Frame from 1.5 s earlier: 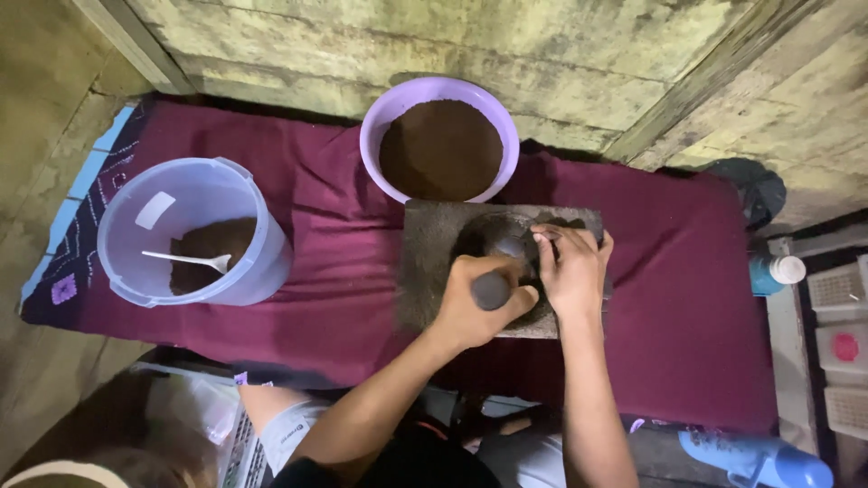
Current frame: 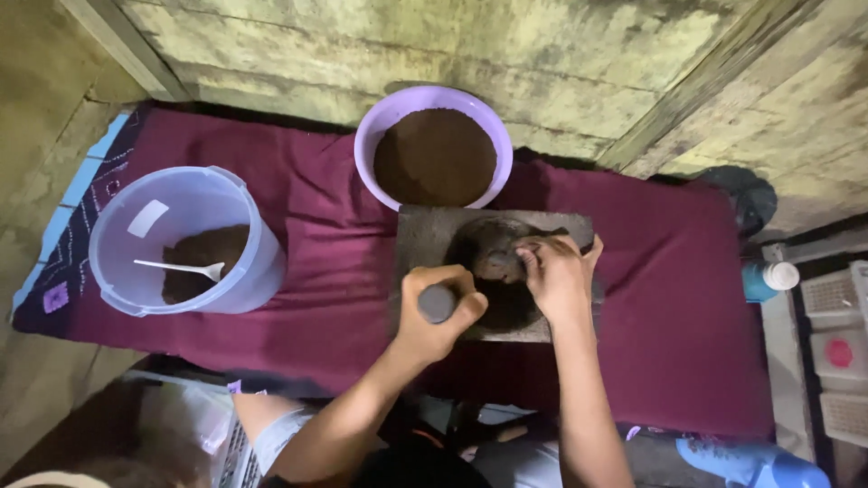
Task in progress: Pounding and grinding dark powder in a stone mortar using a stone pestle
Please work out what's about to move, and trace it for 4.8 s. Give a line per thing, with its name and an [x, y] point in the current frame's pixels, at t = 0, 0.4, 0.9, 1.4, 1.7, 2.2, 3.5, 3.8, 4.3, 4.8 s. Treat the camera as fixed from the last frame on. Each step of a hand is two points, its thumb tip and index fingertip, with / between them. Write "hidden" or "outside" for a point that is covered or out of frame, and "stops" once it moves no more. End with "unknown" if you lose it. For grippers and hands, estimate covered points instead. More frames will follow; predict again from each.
dark stone pestle: [442, 300] [467, 285] [464, 288] [473, 291] [475, 312] [484, 307] [444, 312] [458, 297] [466, 302] [457, 291]
left hand: [483, 288]/[459, 316] [502, 278]/[484, 296] [499, 280]/[484, 300] [507, 283]/[491, 302] [519, 313]/[498, 328] [520, 301]/[501, 317] [484, 302]/[467, 324] [490, 282]/[479, 307] [498, 290]/[490, 310] [488, 283]/[481, 304]

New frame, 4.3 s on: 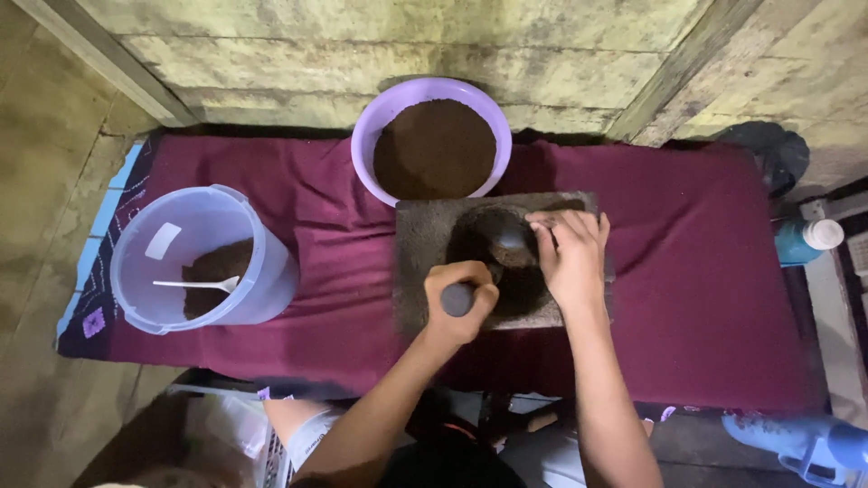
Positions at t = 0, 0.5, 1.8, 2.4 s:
dark stone pestle: [462, 294] [453, 284] [428, 303] [463, 302]
metal spoon: [519, 239] [518, 237] [512, 255] [521, 247]
left hand: [494, 279]/[487, 301] [484, 273]/[478, 295] [474, 286]/[459, 317] [499, 282]/[488, 309]

